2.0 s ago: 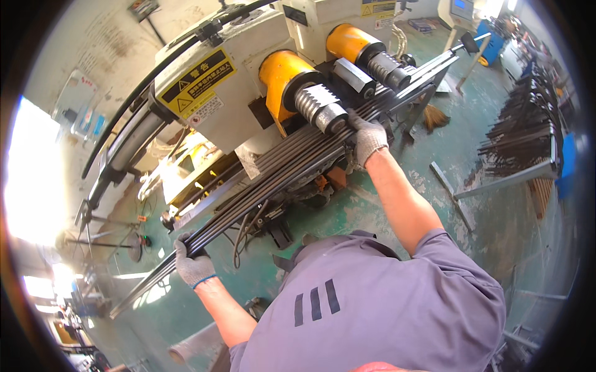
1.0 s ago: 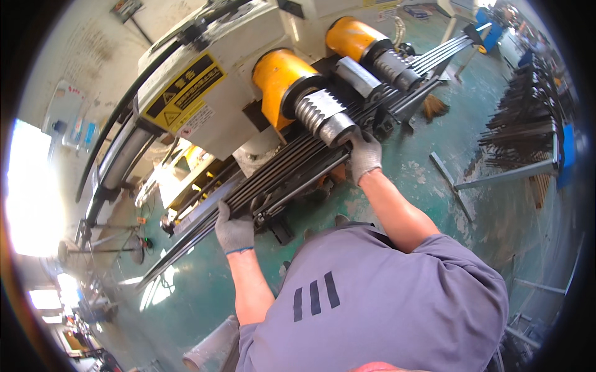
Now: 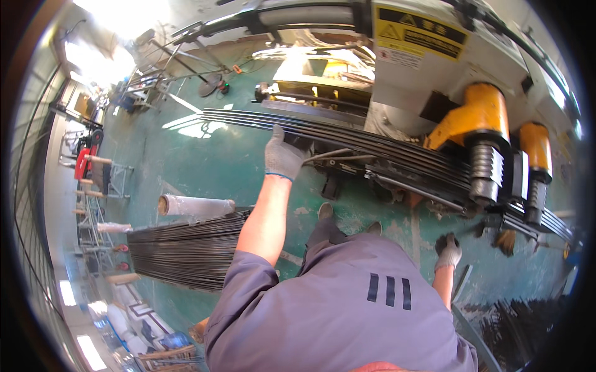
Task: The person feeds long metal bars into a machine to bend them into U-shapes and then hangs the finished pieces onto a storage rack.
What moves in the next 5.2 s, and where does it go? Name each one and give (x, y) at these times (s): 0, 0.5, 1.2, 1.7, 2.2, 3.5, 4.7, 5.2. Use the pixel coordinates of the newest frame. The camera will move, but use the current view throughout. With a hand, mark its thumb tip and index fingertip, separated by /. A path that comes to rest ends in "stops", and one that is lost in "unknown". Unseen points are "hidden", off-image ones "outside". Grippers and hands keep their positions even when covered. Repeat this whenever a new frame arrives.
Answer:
bundle of long metal bars: (414, 158) (378, 146) (362, 143) (418, 165) (402, 169) (446, 160) (480, 167) (480, 165)
left hand: (277, 124)/(296, 117) (198, 113)/(205, 111) (205, 111)/(216, 109) (198, 120)/(210, 115) (329, 169)/(341, 170) (297, 124)/(320, 126) unknown
right hand: (451, 233)/(449, 234) (426, 270)/(419, 270) (416, 264)/(410, 267) (415, 249)/(413, 251) (433, 243)/(433, 244) (449, 251)/(448, 250) (515, 177)/(513, 169) (512, 172)/(512, 166)

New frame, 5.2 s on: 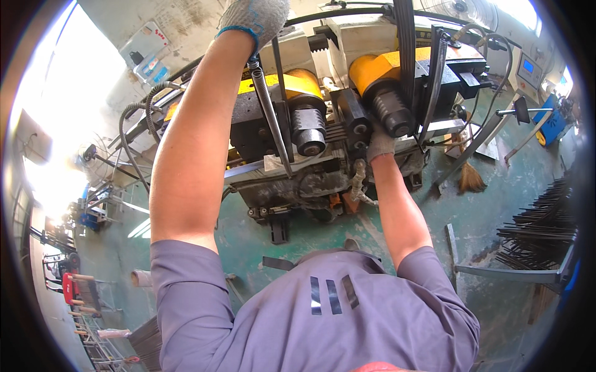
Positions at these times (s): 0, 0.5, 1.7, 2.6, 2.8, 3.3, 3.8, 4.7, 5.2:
bundle of long metal bars: (337, 133) (331, 134) (333, 141) (336, 138) (335, 140) (344, 220) (256, 343) hidden hidden
left hand: (272, 6)/(265, 7) outside (250, 18)/(247, 17) (261, 15)/(262, 17) (246, 30)/(255, 28) (177, 214)/(169, 214) outside unknown
right hand: (370, 115)/(373, 111) (369, 116)/(371, 112) (369, 127)/(369, 122) (368, 129)/(365, 123) (367, 133)/(366, 126) (378, 171)/(382, 157) (218, 270)/(221, 258) unknown

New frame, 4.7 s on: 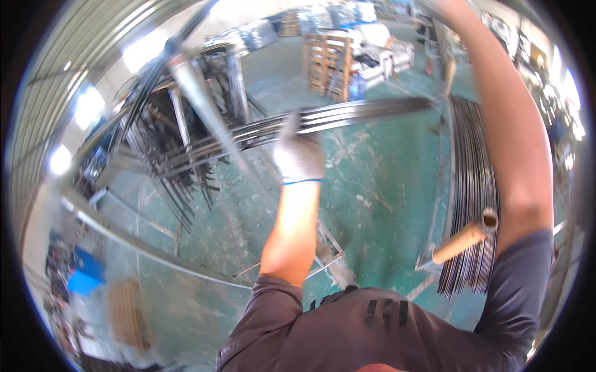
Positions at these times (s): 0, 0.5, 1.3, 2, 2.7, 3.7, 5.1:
bundle of long metal bars: (410, 105) (261, 112) hidden hidden hidden hidden hidden
bundle of long metal bars: hidden hidden (457, 202) (474, 215) (461, 342) hidden hidden
left hand: (292, 117)/(297, 112) (328, 162)/(331, 161) (446, 254)/(444, 255) (464, 264)/(460, 269) (505, 274)/(505, 276) unknown
right hand: (413, 14)/(416, 11) (369, 208)/(369, 202) (444, 274)/(445, 276) (460, 297)/(456, 309) outside unknown

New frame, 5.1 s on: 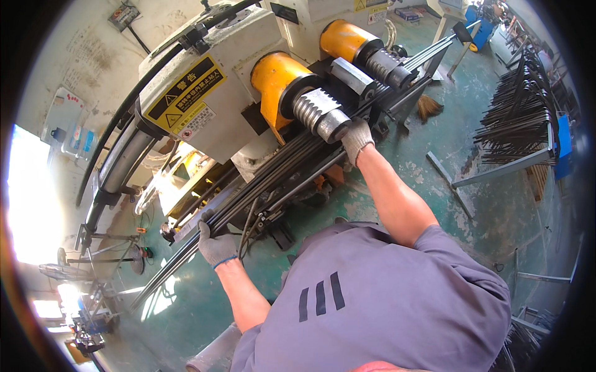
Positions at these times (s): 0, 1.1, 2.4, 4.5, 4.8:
bundle of long metal bars: (303, 153) (299, 156) (237, 201) (298, 151) (292, 146)
left hand: (201, 222)/(205, 210) (197, 224)/(201, 215) (144, 289)/(147, 280) (251, 230)/(254, 221) (209, 232)/(213, 218)
right hand: (343, 133)/(344, 130) (363, 163)/(360, 168) (398, 218)/(394, 222) (391, 209)/(394, 212) (384, 171)/(385, 169)

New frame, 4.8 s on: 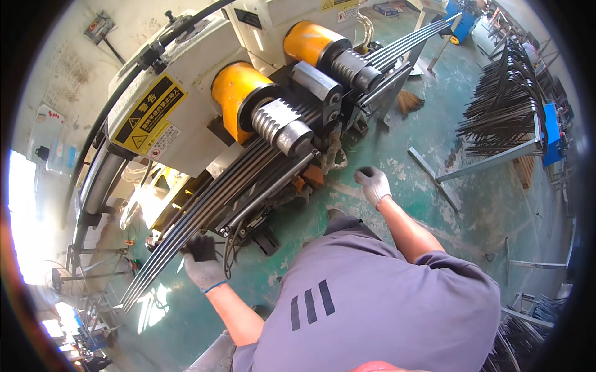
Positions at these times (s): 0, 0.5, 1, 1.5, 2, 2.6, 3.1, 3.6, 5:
bundle of long metal bars: (261, 156) (300, 121) (301, 119) (300, 121) (295, 122) (301, 120) (298, 121) (305, 131) (317, 135)
left hand: (186, 247)/(189, 234) (152, 249)/(156, 232) (84, 165)/(86, 158) outside outside outside outside outside (201, 1)/outside
right hand: (359, 175)/(360, 172) (341, 119)/(340, 112) (339, 90)/(333, 90) (330, 82)/(328, 77) (328, 83)/(329, 76) (329, 84)/(331, 76) (330, 81)/(329, 77) (326, 96)/(323, 92) (346, 103)/(341, 97)

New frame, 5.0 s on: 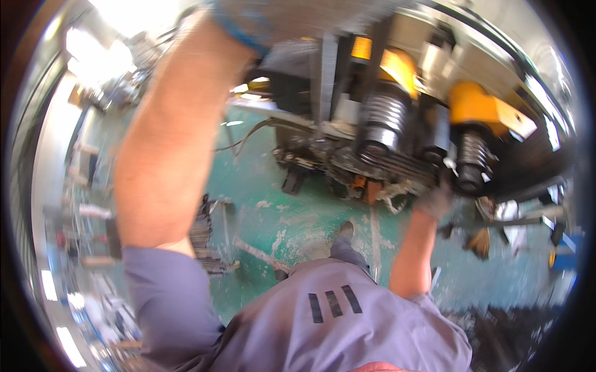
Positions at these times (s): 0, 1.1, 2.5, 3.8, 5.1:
bundle of long metal bars: (402, 166) (162, 313) hidden hidden hidden
bundle of long metal bars: hidden hidden hidden (163, 265) (247, 280)
left hand: outside outside (152, 341)/(152, 338) (182, 277)/(185, 276) (165, 255)/(167, 254)
right hand: (443, 173)/(446, 167) (131, 264)/(133, 263) (217, 278)/(212, 263) (200, 258)/(205, 251) (388, 282)/(391, 274)

